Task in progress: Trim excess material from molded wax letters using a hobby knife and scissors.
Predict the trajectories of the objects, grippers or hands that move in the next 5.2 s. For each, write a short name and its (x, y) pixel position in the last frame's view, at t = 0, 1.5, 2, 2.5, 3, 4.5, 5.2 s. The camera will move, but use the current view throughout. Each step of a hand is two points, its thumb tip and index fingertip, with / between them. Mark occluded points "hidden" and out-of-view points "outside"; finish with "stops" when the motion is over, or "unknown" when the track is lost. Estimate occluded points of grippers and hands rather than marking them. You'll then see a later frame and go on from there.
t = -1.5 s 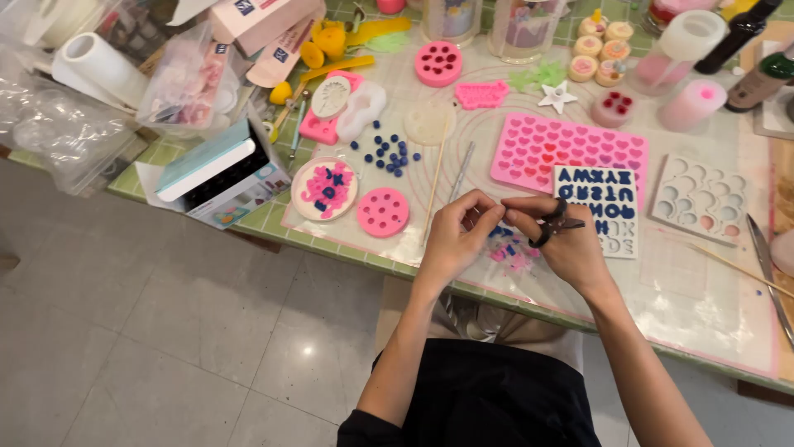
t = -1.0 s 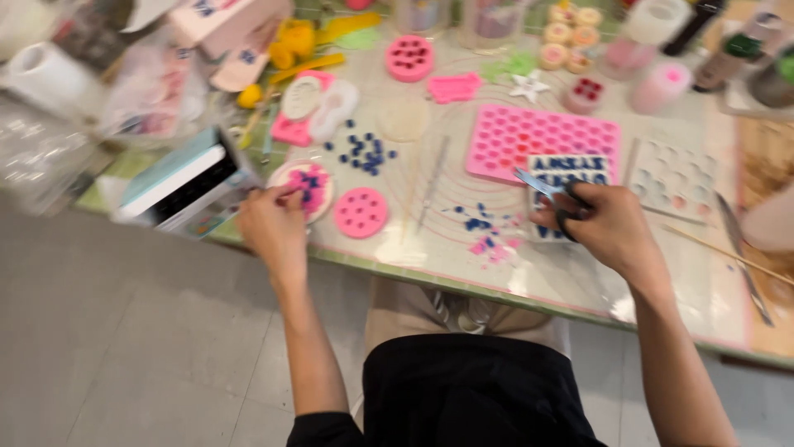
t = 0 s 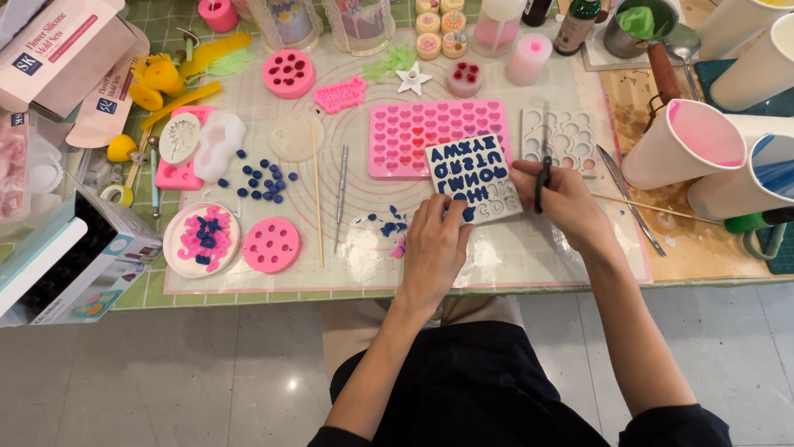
black-handled scissors: (543, 174) (522, 181) (515, 189) (475, 204) (428, 232) (439, 238) (443, 243)
small blue wax letter: (469, 214) hidden (401, 197) (385, 196) (403, 194) (402, 204) (396, 202)
left hand: (468, 229)/(463, 206) (439, 204)/(437, 193) (395, 204)/(386, 188) (381, 202)/(368, 184) (400, 199)/(386, 180) (399, 200)/(383, 177) (391, 199)/(375, 178)
right hand: (514, 176)/(510, 171) (494, 203)/(509, 174) (501, 205)/(484, 182) (470, 218)/(460, 209) (427, 251)/(422, 256) (436, 259)/(451, 270) (439, 264)/(457, 276)

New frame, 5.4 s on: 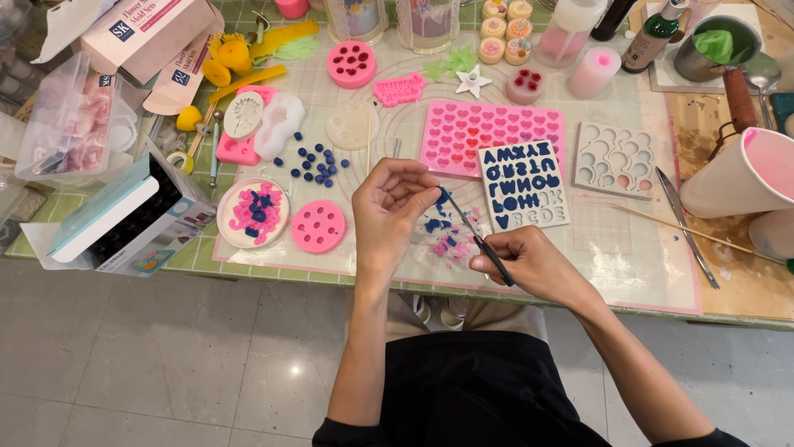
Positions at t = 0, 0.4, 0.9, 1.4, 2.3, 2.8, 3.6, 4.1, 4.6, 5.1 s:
black-handled scissors: (480, 241) (477, 218) (455, 196) (469, 197) (461, 245) (495, 199) (619, 223) (608, 230) (605, 220) (605, 220)
silver hobby knife: (397, 148) (397, 148) (397, 148) (397, 148) (397, 148) (397, 148) (397, 148) (397, 148) (397, 148) (414, 160)
small blue wax letter: (442, 196) (430, 197) (435, 213) (449, 207) (427, 191) (428, 198) (482, 204) (484, 208) (474, 212) (478, 206)
left hand: (436, 191)/(424, 169) (424, 195)/(412, 176) (427, 212)/(413, 190) (445, 212)/(440, 197) (417, 194)/(422, 189) (428, 208)/(425, 187) (472, 202)/(475, 194) (475, 206)/(478, 197) (467, 209)/(469, 202) (393, 196)/(382, 188)
right hand: (474, 263)/(492, 276) (467, 239)/(476, 261) (446, 206)/(449, 234) (465, 209)/(448, 230) (456, 266)/(470, 289) (456, 218)/(447, 212) (613, 249)/(651, 230) (616, 241)/(625, 222) (486, 215)/(468, 202) (491, 210)/(476, 194)

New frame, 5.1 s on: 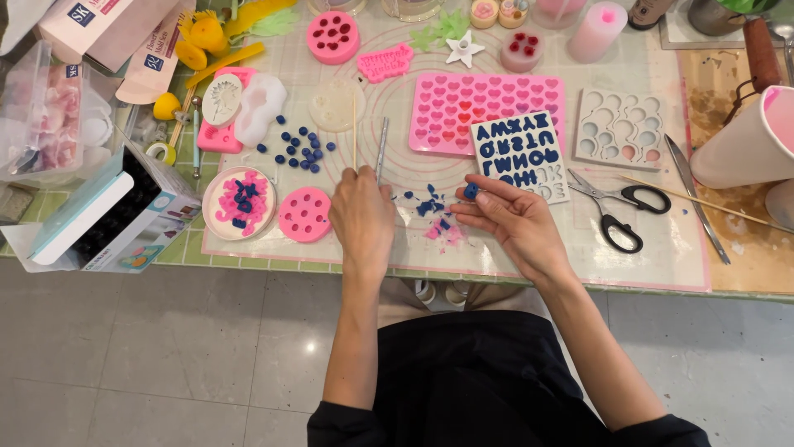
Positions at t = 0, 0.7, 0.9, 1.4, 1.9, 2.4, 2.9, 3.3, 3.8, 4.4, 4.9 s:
silver hobby knife: (381, 155) (370, 169) (376, 194) (391, 210) (413, 214) (443, 223) (461, 215) (458, 207) (450, 201) (456, 211) (455, 211)
left hand: (382, 185)/(370, 177) (409, 182)/(407, 168) (424, 190)/(424, 186) (433, 199)/(434, 199) (455, 197)/(451, 195) (473, 201)/(462, 196) (480, 196)/(469, 194) (480, 192)/(467, 195) (474, 190)/(469, 196) (478, 194)/(469, 199) (476, 190)/(468, 191)
right hand: (485, 195)/(470, 178) (472, 214)/(463, 194) (475, 212)/(465, 197) (476, 207)/(464, 188) stops

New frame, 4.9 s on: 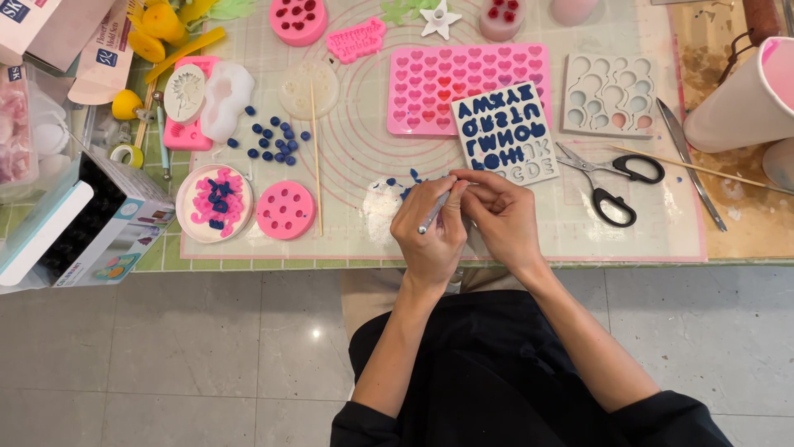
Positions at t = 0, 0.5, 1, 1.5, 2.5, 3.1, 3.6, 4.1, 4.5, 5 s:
silver hobby knife: (434, 211) (409, 219) (419, 222) (436, 217) (407, 223) (427, 210) (309, 215) (339, 191) (334, 200) (351, 207)
small blue wax letter: hidden (459, 179) (454, 182) (454, 182) (452, 184) (449, 181) (450, 179) (428, 188) (424, 178) (437, 176)
left hand: (461, 180)/(452, 182) (445, 186)/(444, 182) (452, 187)/(445, 185) (460, 187)/(451, 190) (444, 188)/(440, 188) (451, 186)/(445, 192) (354, 192)/(359, 185) (385, 181)/(394, 181) (380, 181)/(389, 177) (395, 185)/(401, 181)
right hand: (460, 192)/(453, 174) (463, 189)/(459, 165) (461, 194)/(459, 168) (459, 194)/(451, 174) (460, 194)/(458, 180) (459, 196)/(451, 176) (461, 188)/(451, 172) (442, 191)/(437, 192) (433, 203)/(428, 166) (446, 182)/(444, 173)

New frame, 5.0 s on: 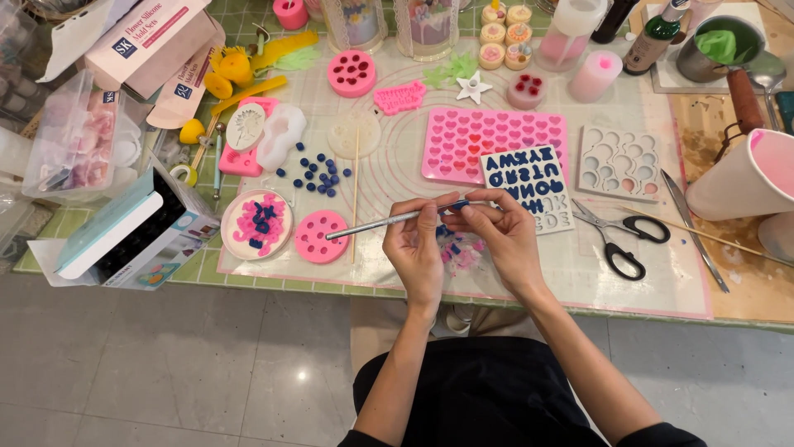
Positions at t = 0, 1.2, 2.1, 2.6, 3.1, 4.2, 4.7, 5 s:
silver hobby knife: (387, 221) (398, 245) (394, 234) (408, 246) (415, 252) (433, 243) (429, 237) (434, 246)
small blue wax letter: (462, 204) (466, 206) (467, 210) (471, 213) stops
left hand: (429, 205)/(433, 203) (444, 218)/(443, 212) (444, 214)/(445, 209) (456, 215)/(458, 208) (465, 219)/(461, 211) (475, 214)/(467, 215) stops
right hand: (470, 210)/(468, 202) (474, 213)/(464, 198) (482, 214)/(465, 200) stops

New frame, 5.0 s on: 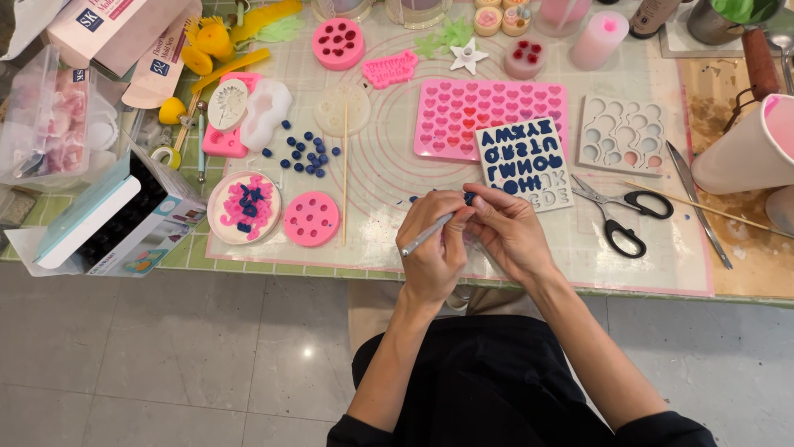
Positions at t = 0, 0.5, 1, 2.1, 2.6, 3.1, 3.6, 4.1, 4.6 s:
silver hobby knife: (428, 232) (428, 228) (424, 229) (422, 223) (421, 215) (441, 230) (399, 208) (340, 193) (352, 180)
small blue wax letter: (470, 199) (463, 196) (467, 192) (469, 188) (470, 190) (470, 188) (466, 188) (464, 187) (456, 186)
left hand: (468, 204)/(461, 203) (462, 202)/(455, 200) (462, 201)/(457, 199) (462, 195)/(459, 190) (459, 196)/(461, 192) (463, 201)/(465, 195) (445, 189)/(448, 188) (383, 182)/(386, 183) (399, 181)/(401, 179)
right hand: (480, 200)/(466, 188) (466, 209)/(459, 186) (468, 204)/(467, 181) (472, 198)/(469, 179) (474, 201)/(469, 180) (472, 201)/(470, 179) (469, 200)/(467, 178) (467, 197)/(466, 186) (458, 197)/(456, 185)

